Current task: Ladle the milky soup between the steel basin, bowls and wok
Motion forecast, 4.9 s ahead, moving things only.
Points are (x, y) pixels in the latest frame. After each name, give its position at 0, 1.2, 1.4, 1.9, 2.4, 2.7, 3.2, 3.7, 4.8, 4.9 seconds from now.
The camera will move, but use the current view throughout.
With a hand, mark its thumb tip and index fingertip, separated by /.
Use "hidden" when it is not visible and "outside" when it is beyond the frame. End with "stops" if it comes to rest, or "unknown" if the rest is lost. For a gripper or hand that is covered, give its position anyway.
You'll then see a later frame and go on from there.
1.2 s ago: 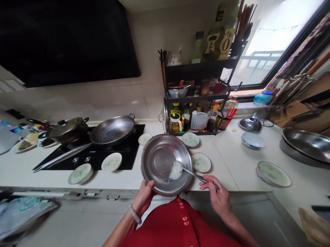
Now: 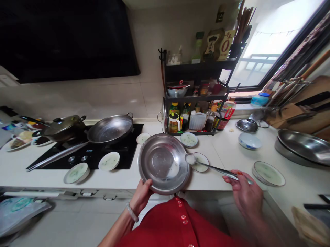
steel basin: (164, 164) (164, 163) (164, 163) (164, 163) (165, 163) (166, 161) (174, 151) (178, 147) (196, 142) (198, 142)
steel ladle with dark handle: (217, 169) (226, 169) (223, 167) (223, 167) (211, 168) (198, 166) (208, 162) (205, 169) (219, 174) (219, 176)
left hand: (155, 182)/(154, 178) (155, 181)/(154, 177) (155, 181)/(154, 177) (154, 181)/(154, 178) (155, 181)/(155, 177) (155, 180)/(156, 175) (163, 170)/(163, 165) (169, 164)/(169, 157) unknown
right hand: (236, 171)/(234, 173) (244, 173)/(242, 173) (239, 176)/(234, 173) (237, 178)/(230, 174) (230, 177)/(222, 173) (215, 175)/(208, 172) (223, 174)/(217, 170) (225, 172)/(220, 174) (233, 188)/(226, 182) (231, 190)/(223, 184)

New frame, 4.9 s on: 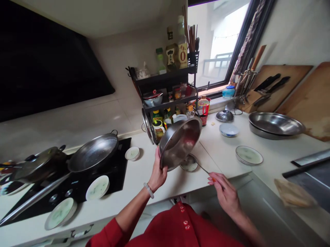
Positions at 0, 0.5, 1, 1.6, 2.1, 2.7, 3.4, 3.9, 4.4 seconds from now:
steel basin: (180, 143) (191, 142) (192, 144) (191, 143) (191, 143) (189, 143) (174, 141) (162, 144) hidden
left hand: (167, 165)/(159, 146) (169, 162)/(165, 146) (169, 163)/(168, 146) (169, 160)/(167, 144) (169, 161)/(167, 144) (167, 162)/(165, 144) (161, 162)/(156, 146) (157, 165)/(156, 158) unknown
right hand: (216, 181)/(208, 177) (216, 189)/(206, 183) (219, 187)/(210, 180) (214, 187)/(205, 182) (213, 186)/(204, 182) (212, 189)/(204, 184) (219, 187)/(210, 180) (217, 190)/(207, 184) (224, 177)/(217, 173)

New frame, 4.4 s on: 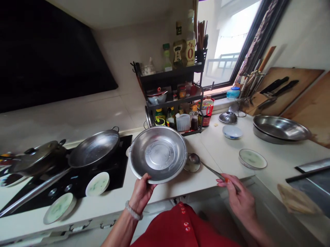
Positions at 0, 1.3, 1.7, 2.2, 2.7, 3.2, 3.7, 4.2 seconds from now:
steel ladle with dark handle: (212, 171) (177, 171) (171, 171) (170, 170) (174, 169) (168, 169) (164, 171) (162, 176)
right hand: (229, 181)/(222, 176) (188, 172)/(187, 172) (179, 174)/(179, 173) (183, 188)/(174, 185) (183, 179)/(181, 177) (183, 173)/(184, 166) (172, 180)/(175, 187) (174, 186)/(179, 192)

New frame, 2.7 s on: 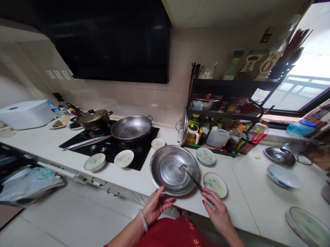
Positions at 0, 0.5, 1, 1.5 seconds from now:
steel ladle with dark handle: (195, 181) (189, 179) (183, 178) (181, 182)
left hand: (165, 184)/(166, 189) (159, 185)/(161, 190) (158, 186)/(161, 190) (157, 187)/(160, 191)
right hand: (204, 198)/(200, 194) (206, 191)/(207, 184) (189, 192)/(190, 200) (191, 199)/(193, 208)

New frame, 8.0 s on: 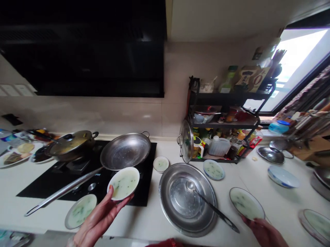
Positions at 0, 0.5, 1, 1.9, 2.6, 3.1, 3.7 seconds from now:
plain white bowl: (124, 184) (120, 167) (117, 153) (117, 148) (119, 143) (120, 144) (112, 144)
white bowl with dark rim: (246, 204) (219, 172) (152, 148) (137, 147) (133, 137) (133, 137) (138, 140)
left hand: (114, 187)/(121, 184) (109, 169)/(116, 166) (108, 153)/(115, 153) (118, 145)/(114, 142) (116, 154)/(119, 139) (116, 155)/(120, 140) (108, 141)/(108, 141)
right hand: (252, 219)/(258, 218) (228, 185)/(226, 178) (158, 153)/(159, 147) (139, 140)/(141, 141) (138, 144)/(134, 131) (138, 144)/(134, 131) (139, 140)/(142, 135)

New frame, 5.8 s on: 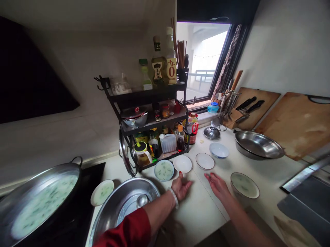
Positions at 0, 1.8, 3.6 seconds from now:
pale blue bowl: (164, 170) (163, 176) (9, 215)
wide patterned bowl with dark rim: (244, 185) hidden (57, 188)
left hand: (181, 171)/(180, 172) (160, 189)/(161, 176) outside

